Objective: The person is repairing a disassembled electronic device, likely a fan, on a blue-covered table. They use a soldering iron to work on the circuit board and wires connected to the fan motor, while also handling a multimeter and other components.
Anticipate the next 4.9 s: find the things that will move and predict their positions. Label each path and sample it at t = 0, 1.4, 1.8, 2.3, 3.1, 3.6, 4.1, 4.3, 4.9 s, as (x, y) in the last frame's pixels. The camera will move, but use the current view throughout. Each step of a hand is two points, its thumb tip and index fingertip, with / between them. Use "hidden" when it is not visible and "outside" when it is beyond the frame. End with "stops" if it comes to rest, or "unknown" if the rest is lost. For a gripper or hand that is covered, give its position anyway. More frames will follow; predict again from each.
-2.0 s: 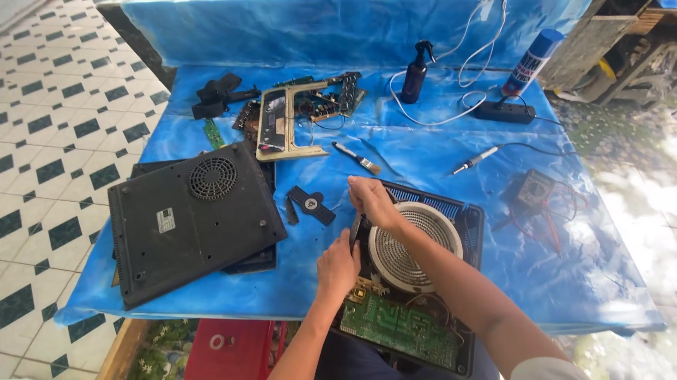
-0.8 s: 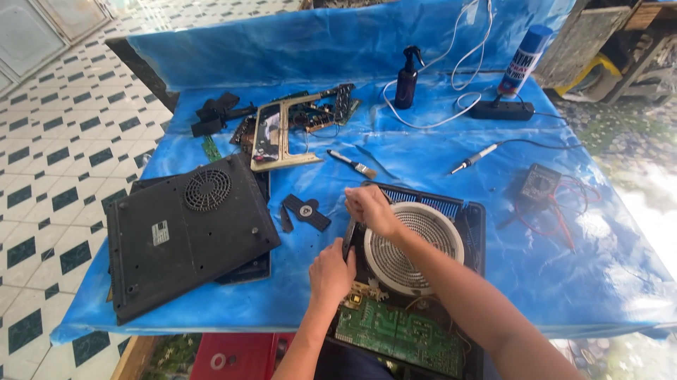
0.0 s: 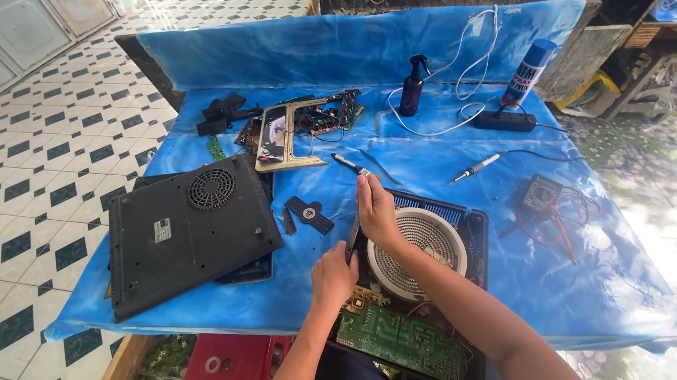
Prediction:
right hand: (361, 177)/(359, 201) (351, 183)/(355, 204) (354, 202)/(364, 199) (346, 183)/(363, 208) (360, 177)/(358, 211) (347, 189)/(367, 209) (344, 177)/(361, 205) (357, 173)/(355, 189) (346, 191)/(364, 197)

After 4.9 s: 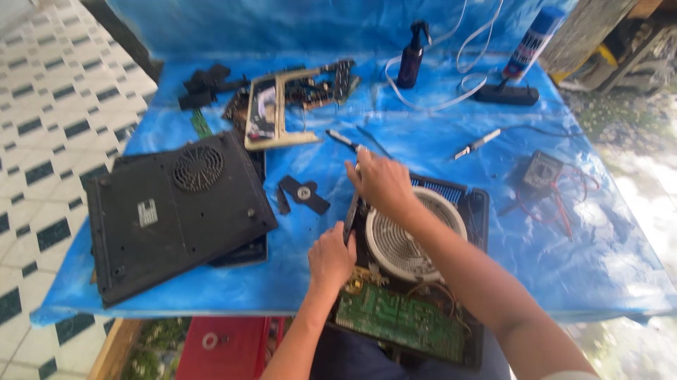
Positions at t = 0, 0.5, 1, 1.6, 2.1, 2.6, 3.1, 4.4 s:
thin metal screwdriver: (364, 189) (365, 187) (366, 183) (365, 179) (368, 178) (371, 179) (381, 181) (512, 207)
left hand: (351, 231)/(343, 226) (352, 235)/(342, 228) (352, 237)/(342, 229) (352, 237)/(342, 229) (352, 237)/(341, 229) (353, 235)/(342, 229) (353, 236)/(345, 233) (361, 217)/(350, 218)
right hand: (344, 167)/(363, 173) (355, 188)/(360, 179) (359, 187)/(360, 180) (360, 184)/(356, 174) (360, 183)/(356, 173) (353, 212)/(369, 196) (359, 212)/(366, 204) (493, 206)/(500, 210)

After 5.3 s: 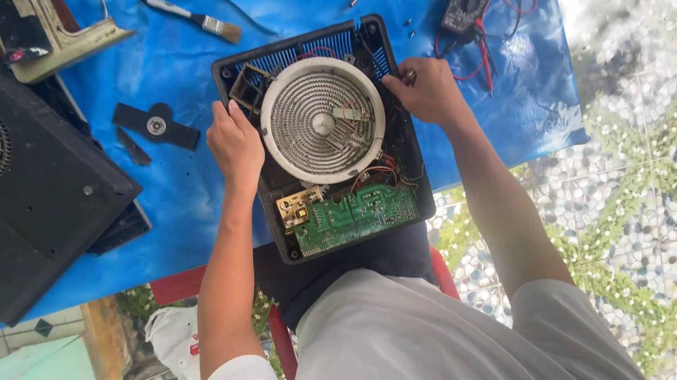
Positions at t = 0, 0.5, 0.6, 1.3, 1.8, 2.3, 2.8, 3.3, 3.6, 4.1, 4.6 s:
thin metal screwdriver: (409, 78) (429, 159) (400, 176) (368, 185) (365, 181) (368, 183) (368, 186) (358, 183) (359, 179) (363, 188) (354, 191)
left hand: (230, 103)/(236, 120) (215, 94)/(231, 104) (208, 99)/(228, 113) (206, 105)/(225, 110) stops
right hand: (384, 77)/(403, 91) (461, 122)/(442, 149) (417, 152)/(404, 173) (386, 170)/(375, 186) (385, 167)/(380, 176) (390, 175)/(382, 178) (394, 178)/(387, 182) (365, 167)/(350, 161) (378, 158)/(359, 158) (366, 185)/(365, 199) (363, 172)/(387, 194)

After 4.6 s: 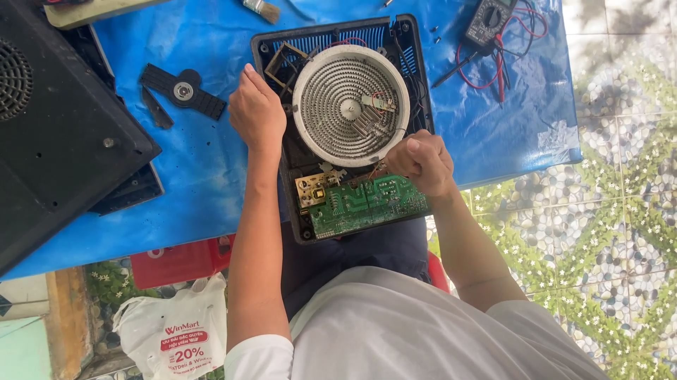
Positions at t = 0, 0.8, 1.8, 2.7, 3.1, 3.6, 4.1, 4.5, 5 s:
open black cooker body with round heating element and circuit board: (346, 129) (348, 127) (350, 127) (352, 125) (351, 126) (351, 127) (350, 127) (351, 128) (364, 135)
right hand: (408, 141)/(424, 168) (409, 143)/(423, 172) (398, 135)/(413, 164) (412, 130)/(404, 158) (419, 122)/(413, 154) (430, 114)/(408, 148) (432, 126)/(410, 156) (428, 127)/(404, 159) (431, 133)/(400, 164)

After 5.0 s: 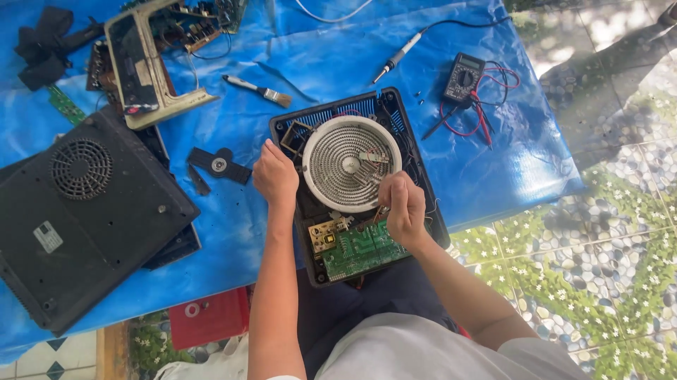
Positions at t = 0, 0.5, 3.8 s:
thin metal screwdriver: (385, 205) (387, 204) (393, 217)
left hand: (264, 141)/(279, 158) (266, 137)/(277, 146) outside
right hand: (403, 179)/(385, 207) (404, 169)/(403, 201) (412, 191)/(403, 205)

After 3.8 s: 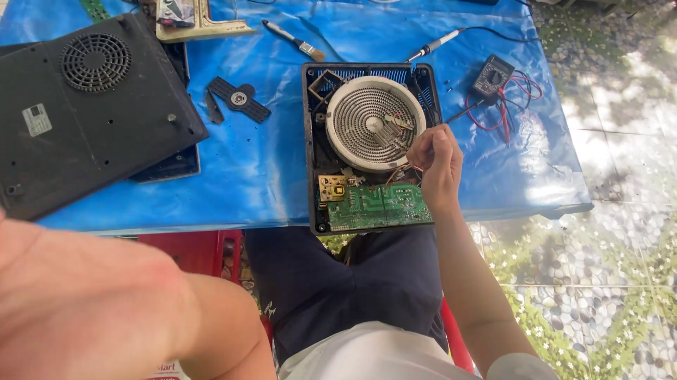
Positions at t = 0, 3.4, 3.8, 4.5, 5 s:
thin metal screwdriver: (413, 160) (425, 150) (425, 148) (410, 161) (421, 146)
right hand: (439, 132)/(424, 150) (462, 115)/(438, 135) (451, 108)/(436, 132) (423, 120)/(422, 158) (447, 100)/(433, 132)

